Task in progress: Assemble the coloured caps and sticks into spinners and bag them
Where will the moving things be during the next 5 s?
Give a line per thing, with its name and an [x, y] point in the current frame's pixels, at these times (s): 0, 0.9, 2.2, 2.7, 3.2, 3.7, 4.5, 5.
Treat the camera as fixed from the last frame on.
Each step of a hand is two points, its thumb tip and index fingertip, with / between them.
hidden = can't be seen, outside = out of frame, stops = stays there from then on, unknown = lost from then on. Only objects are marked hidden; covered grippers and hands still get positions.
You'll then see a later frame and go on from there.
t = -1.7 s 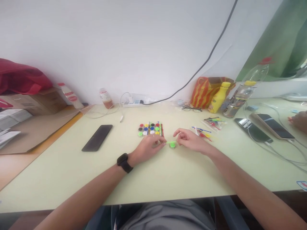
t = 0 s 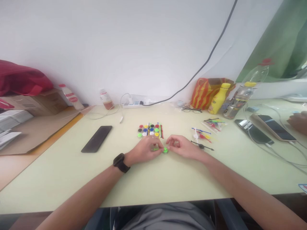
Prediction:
green round cap: [166, 151] [165, 151] [164, 150] [165, 144] [166, 140] [164, 138] stops
green arrow stick: [163, 148] [163, 140] [159, 145] [161, 144] [165, 144] [164, 139] stops
left hand: [164, 150]/[164, 152] [159, 135]/[161, 135] [156, 136]/[159, 134] [158, 133]/[163, 135] [165, 142]/[166, 138] [163, 141]/[162, 137] [164, 141]/[166, 135] [162, 139]/[165, 133]
right hand: [166, 148]/[167, 147] [170, 138]/[175, 146] [169, 151]/[165, 152] [170, 145]/[165, 146] [173, 140]/[167, 135] [175, 137]/[185, 152] [171, 143]/[175, 143] [173, 139]/[177, 141]

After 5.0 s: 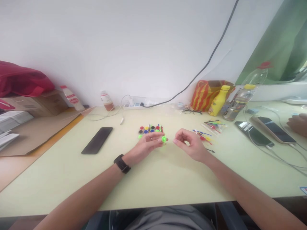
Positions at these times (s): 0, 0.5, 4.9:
green round cap: [164, 139] [167, 143] [166, 159]
green arrow stick: [165, 141] [167, 147] [165, 161]
blue spinner: [201, 132] [201, 132] [171, 157]
red spinner: [202, 139] [202, 139] [177, 167]
yellow spinner: [208, 139] [208, 139] [180, 161]
right hand: [174, 141]/[177, 143] [172, 144]/[178, 145] [180, 168]/[174, 164]

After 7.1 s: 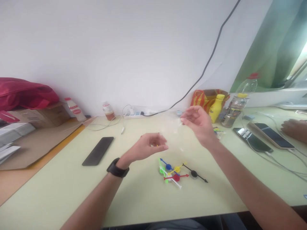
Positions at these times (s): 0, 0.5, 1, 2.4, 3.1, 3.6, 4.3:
clear plastic bag: [174, 131] [166, 130] [167, 134] [156, 123] [161, 124] [161, 124] [148, 126]
left hand: [170, 148]/[167, 145] [160, 144]/[159, 142] [164, 141]/[163, 144] [155, 120]/[155, 119] [165, 131]/[172, 111] [164, 131]/[170, 113] [150, 126]/[152, 117]
right hand: [182, 119]/[186, 111] [174, 147]/[178, 151] [179, 125]/[183, 121] [173, 114]/[164, 116] [168, 108]/[159, 117] [166, 109]/[159, 122] [158, 162]/[159, 162]

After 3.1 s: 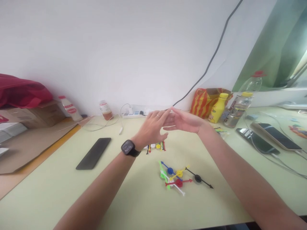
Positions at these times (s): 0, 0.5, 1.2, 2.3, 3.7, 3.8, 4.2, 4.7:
green round cap: [164, 174] [164, 174] [164, 174] [174, 92] [152, 136] stops
green arrow stick: [164, 174] [164, 174] [164, 174] [173, 93] [152, 136] stops
blue spinner: [170, 171] [170, 171] [170, 171] [176, 102] [145, 136] stops
white spinner: [172, 182] [172, 182] [172, 182] [172, 182] [172, 182] [172, 182] [173, 184] [167, 125]
red spinner: [179, 183] [179, 183] [179, 183] [179, 183] [179, 183] [179, 183] [179, 183] [169, 131]
clear plastic bag: [163, 125] [163, 125] [148, 127] [151, 130] [150, 130] stops
left hand: [167, 132]/[174, 110] [166, 132]/[172, 113] [150, 127]/[152, 117] [154, 117]/[169, 121] [152, 118]/[164, 121] [150, 117]/[163, 121] [151, 117]/[163, 121] [150, 119]/[162, 124]
right hand: [170, 107]/[161, 117] [169, 108]/[160, 122] [159, 166]/[160, 166] [185, 91]/[188, 90] [179, 134]/[180, 136] [176, 156]/[174, 152] [172, 192]/[166, 181] [172, 124]/[171, 120]

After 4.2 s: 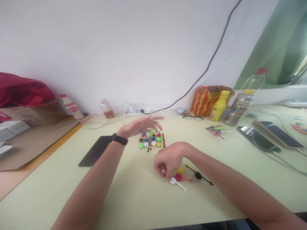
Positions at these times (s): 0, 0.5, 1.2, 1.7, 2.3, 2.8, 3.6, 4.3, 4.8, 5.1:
green round cap: [152, 134] [152, 134] [159, 136] [159, 140] [161, 132] [162, 126] [167, 134] [164, 136] [178, 124] [172, 122]
green arrow stick: [152, 134] [152, 134] [159, 136] [159, 140] [161, 132] [162, 126] [167, 134] [164, 136] [178, 124] [172, 122]
blue spinner: [144, 134] [144, 135] [151, 137] [150, 140] hidden hidden hidden hidden [180, 129] [175, 127]
white spinner: [173, 181] [167, 123] [170, 106] [161, 120] hidden hidden [174, 135] [169, 138] hidden hidden
red spinner: [178, 178] [169, 129] [172, 111] [165, 125] [166, 120] [169, 122] [170, 129] [168, 132] [183, 124] [178, 123]
clear plastic bag: [150, 128] [149, 129] [156, 127] [156, 131] [160, 128] [165, 122] [170, 126] [167, 128] [179, 120] [175, 119]
left hand: [151, 115]/[164, 119] [150, 117]/[163, 122] [153, 113]/[170, 120] [154, 116]/[169, 126] [163, 114]/[172, 117] [165, 113]/[163, 107] [167, 117]/[166, 102] [167, 118]/[167, 110] [160, 110]/[150, 94] [167, 120]/[161, 106]
right hand: [172, 188]/[166, 178] [172, 121]/[171, 117] [173, 101]/[175, 101] [164, 117]/[161, 117] [164, 110]/[166, 113] [171, 119]/[169, 112] [176, 113]/[171, 115] [174, 118]/[174, 121] [181, 111]/[181, 113] [178, 111]/[178, 112]

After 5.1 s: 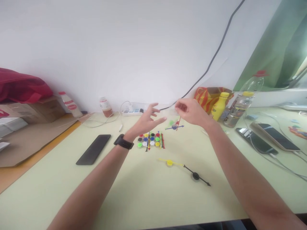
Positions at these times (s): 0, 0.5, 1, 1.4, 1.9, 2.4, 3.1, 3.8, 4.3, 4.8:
green round cap: [172, 123] [165, 125] [164, 127] [165, 131] [165, 129] [165, 130] [167, 132] [168, 130] stops
green arrow stick: [172, 123] [165, 125] [164, 127] [165, 131] [165, 129] [165, 130] [167, 132] [168, 130] stops
blue spinner: [175, 127] [168, 129] [169, 130] [170, 133] [169, 132] [169, 132] [171, 135] [172, 133] [172, 132] [170, 130]
red spinner: [177, 123] [173, 126] [179, 122] [175, 129] [176, 130] [175, 130] [177, 134] [182, 113] [176, 114] [169, 123]
clear plastic bag: [174, 119] [170, 119] [171, 121] [171, 123] [171, 123] [171, 124] [173, 126] [174, 122] [174, 121] [170, 121]
left hand: [166, 120]/[161, 106] [174, 133]/[172, 129] [173, 137]/[170, 132] [175, 139]/[171, 133] [174, 138]/[171, 131] [175, 137]/[172, 132] [176, 141]/[174, 134] [177, 138]/[174, 133] [178, 136]/[173, 131] [174, 133]/[170, 129]
right hand: [177, 111]/[178, 113] [178, 121]/[179, 122] [181, 115]/[186, 121] [182, 114]/[182, 116] [178, 128]/[179, 130] [180, 121]/[177, 120] [175, 111]/[172, 114] [186, 103]/[184, 99] [187, 108]/[184, 107] [177, 115]/[174, 112]

